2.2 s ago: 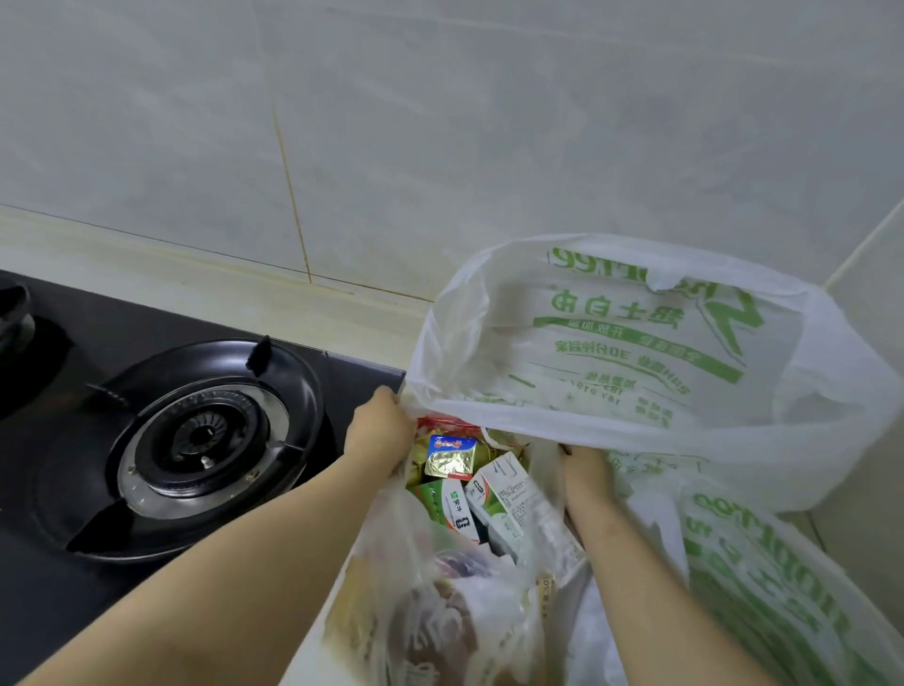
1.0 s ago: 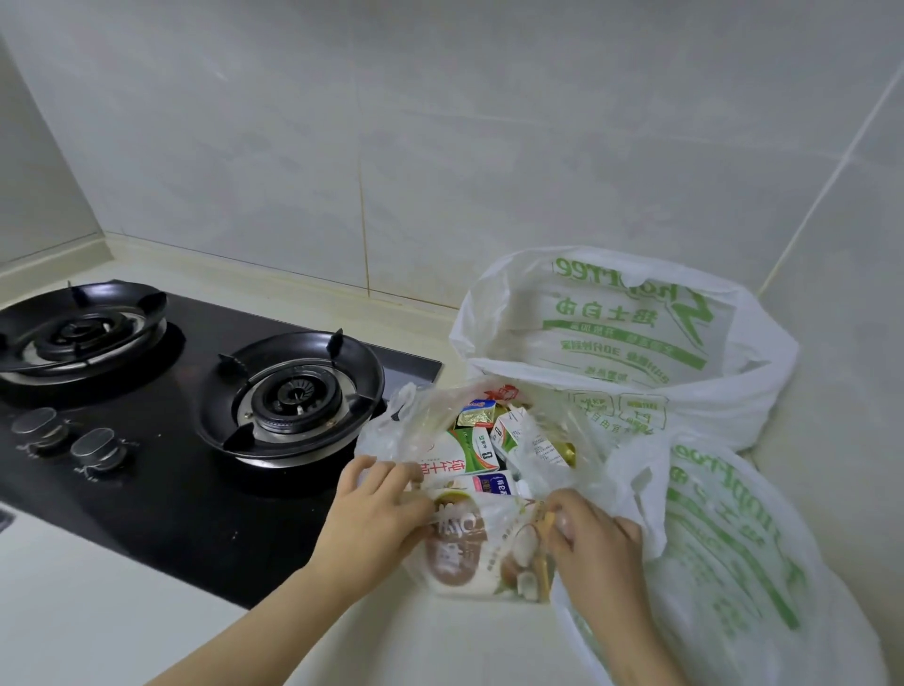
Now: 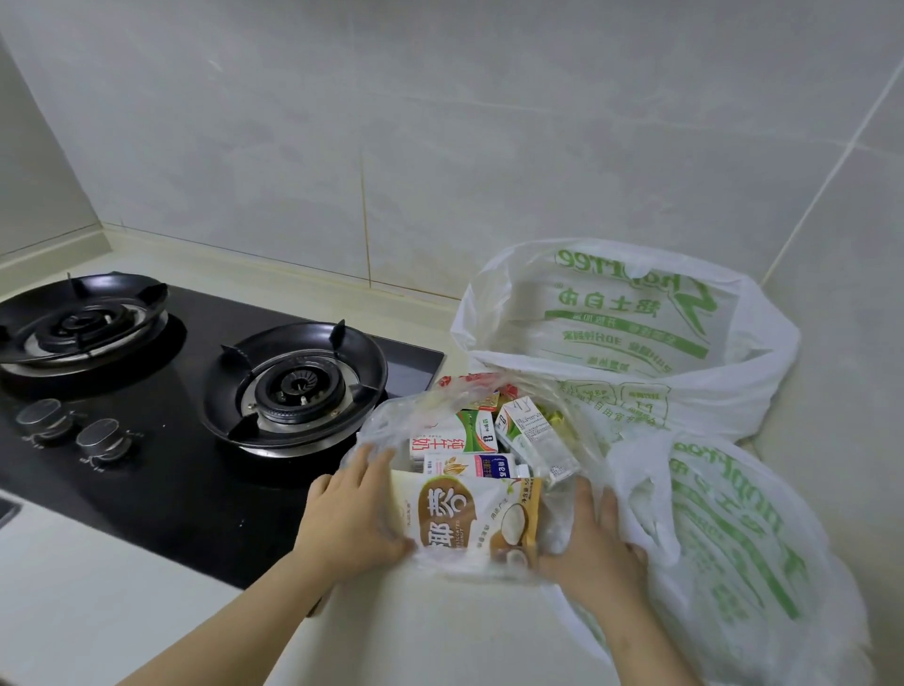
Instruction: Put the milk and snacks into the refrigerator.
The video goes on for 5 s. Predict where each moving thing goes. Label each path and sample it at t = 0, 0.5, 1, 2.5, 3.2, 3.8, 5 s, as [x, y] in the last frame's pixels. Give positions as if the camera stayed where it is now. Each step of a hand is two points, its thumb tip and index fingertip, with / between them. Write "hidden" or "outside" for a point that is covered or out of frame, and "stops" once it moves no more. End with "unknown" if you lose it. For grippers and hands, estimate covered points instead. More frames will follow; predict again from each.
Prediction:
translucent plastic grocery bag: [480, 478] [483, 467] [479, 456] [486, 476] stops
green and white milk carton: [453, 434] [453, 434] [453, 434] [480, 407] [396, 440] [418, 446] [432, 449]
green and white milk carton: [535, 440] [535, 440] [535, 440] [535, 440] [535, 440] [519, 428] [491, 454]
left hand: [421, 536]/[391, 445] [452, 466]/[424, 423] [411, 413]/[426, 395] [467, 450]/[449, 389] [406, 409]/[393, 416] [426, 419]/[407, 425] [439, 410]/[451, 427]
right hand: [501, 544]/[578, 469] [551, 477]/[567, 452] [524, 435]/[514, 419] [491, 416]/[505, 383] [487, 471]/[474, 474] [523, 434]/[537, 403] [505, 403]/[462, 410]

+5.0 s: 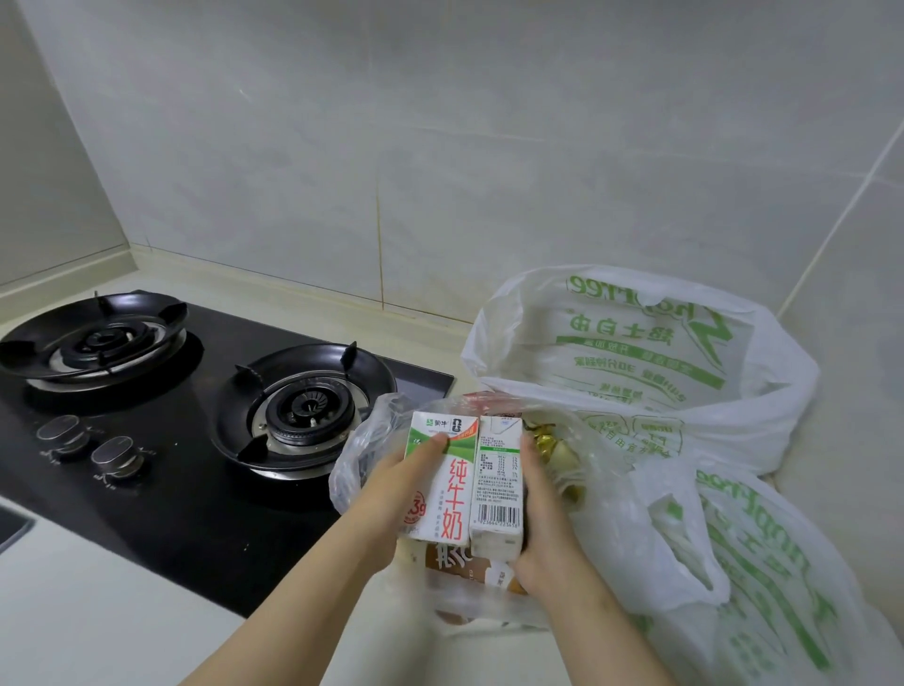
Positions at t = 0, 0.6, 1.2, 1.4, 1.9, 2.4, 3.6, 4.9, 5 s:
green and white milk carton: [439, 478] [411, 464] [306, 506] [150, 571] hidden hidden hidden hidden hidden
green and white milk carton: [499, 485] [528, 480] [397, 497] [248, 550] hidden hidden hidden hidden hidden
left hand: [447, 438]/[459, 456] [421, 425]/[429, 441] [301, 452]/[309, 466] [130, 510]/[152, 521] unknown
right hand: [513, 433]/[471, 438] [546, 437]/[504, 439] [403, 439]/[379, 453] [255, 479]/[249, 489] unknown

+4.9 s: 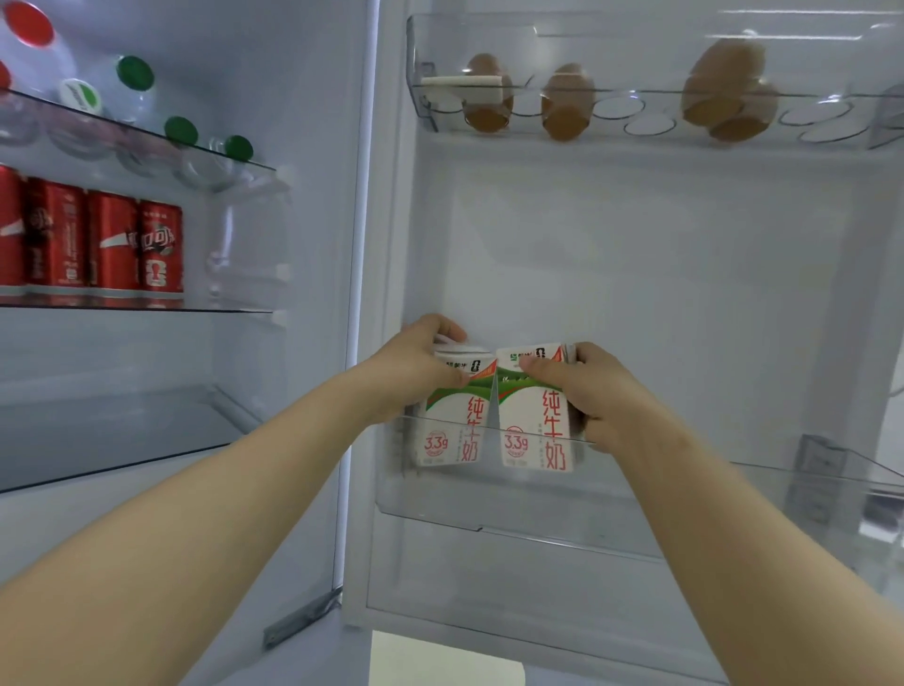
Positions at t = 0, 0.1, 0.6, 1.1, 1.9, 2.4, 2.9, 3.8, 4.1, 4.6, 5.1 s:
green and white milk carton: [455, 407] [454, 412] [445, 429] [444, 432] [448, 433] [414, 445] [414, 445] hidden hidden hidden hidden
green and white milk carton: [535, 407] [532, 415] [515, 439] [515, 437] [514, 437] [495, 436] [495, 436] hidden hidden hidden hidden
left hand: [471, 372]/[466, 340] [471, 380]/[476, 346] [466, 403]/[470, 366] [452, 398]/[477, 354] [477, 379]/[478, 354] [500, 361]/[504, 332] [836, 653]/[862, 604] unknown
right hand: [517, 360]/[537, 362] [515, 372]/[537, 363] [519, 415]/[513, 374] [527, 427]/[503, 377] [499, 411]/[510, 374] [538, 386]/[566, 334] outside unknown

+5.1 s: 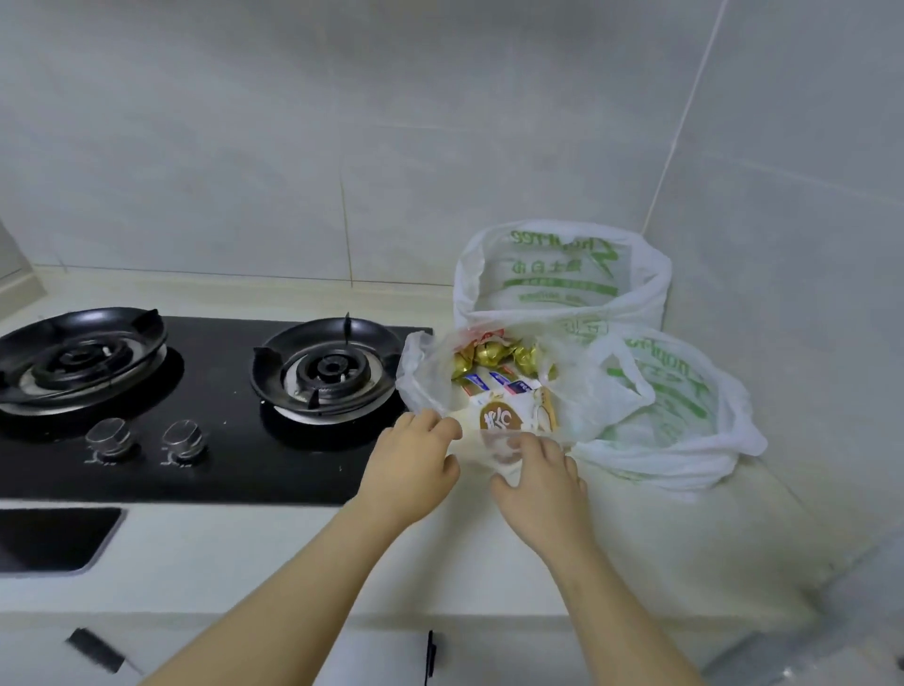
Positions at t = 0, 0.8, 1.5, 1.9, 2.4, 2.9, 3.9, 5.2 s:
blue and white capped milk carton: [508, 389] [508, 389] [508, 389] [508, 389] [508, 389] [508, 389] [508, 389] [471, 366]
gold foil snack packet: [527, 359] [527, 359] [537, 359] [535, 363] [498, 330] [461, 361] [468, 346] [518, 360]
left hand: [451, 444]/[460, 418] [496, 379]/[491, 365] [517, 376]/[507, 369] [514, 374]/[506, 368] [511, 332]/[495, 312] [469, 335]/[449, 347] [449, 323]/[461, 336] [486, 348]/[461, 320]
right hand: [496, 471]/[507, 436] [531, 386]/[523, 364] [538, 367]/[539, 346] [535, 364]/[546, 351] [506, 329]/[503, 327] [513, 378]/[511, 376] [500, 335]/[488, 321] [524, 344]/[520, 348]

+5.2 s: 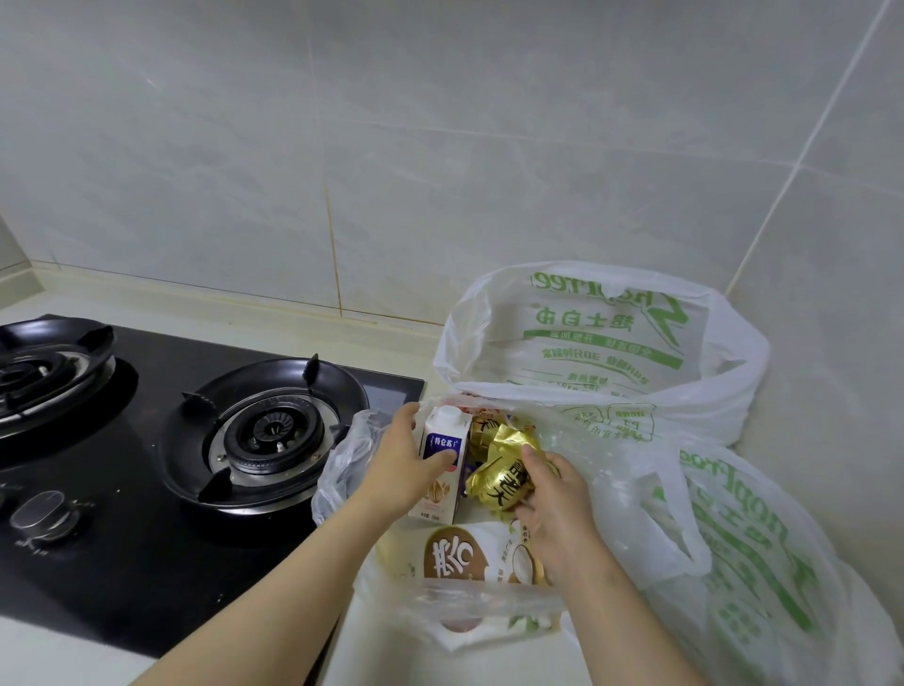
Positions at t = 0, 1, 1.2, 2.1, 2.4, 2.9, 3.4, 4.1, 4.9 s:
blue and white capped milk carton: [441, 464] [451, 481] [446, 481] [233, 481] outside outside hidden hidden hidden
gold foil snack packet: [506, 470] [498, 506] [496, 503] [339, 463] [121, 535] outside hidden hidden hidden
left hand: [455, 452]/[431, 401] [474, 485]/[455, 440] [466, 488]/[443, 439] [241, 474]/[217, 432] outside unknown
right hand: [517, 449]/[511, 452] [496, 486]/[500, 480] [499, 484]/[499, 475] [325, 461]/[317, 442] [65, 534]/[42, 519] outside unknown

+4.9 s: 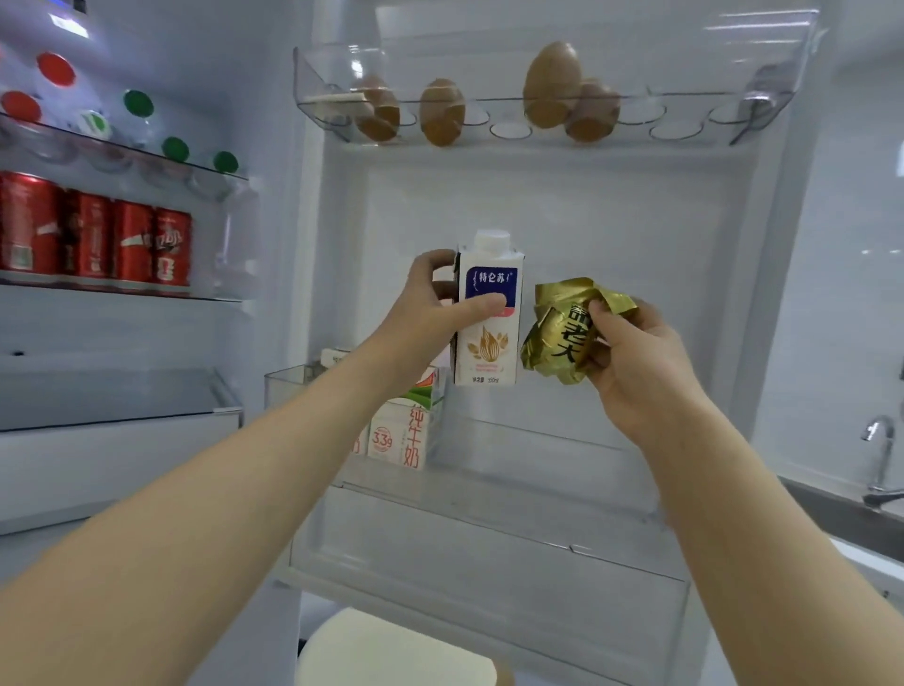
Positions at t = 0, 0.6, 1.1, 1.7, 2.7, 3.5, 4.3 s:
blue and white capped milk carton: [489, 311] [450, 351] [442, 407] [447, 409] [443, 408] [445, 403] hidden
gold foil snack packet: [569, 330] [555, 366] [545, 386] [530, 431] [538, 496] [538, 496] hidden
left hand: [502, 302]/[468, 254] [487, 352]/[482, 292] [469, 412]/[489, 355] [465, 405]/[490, 349] [473, 388]/[492, 345] [631, 375]/[644, 336] unknown
right hand: [587, 305]/[587, 295] [558, 339]/[554, 332] [544, 357]/[537, 350] [529, 411]/[523, 400] [493, 393]/[503, 402] [663, 395]/[682, 369] unknown

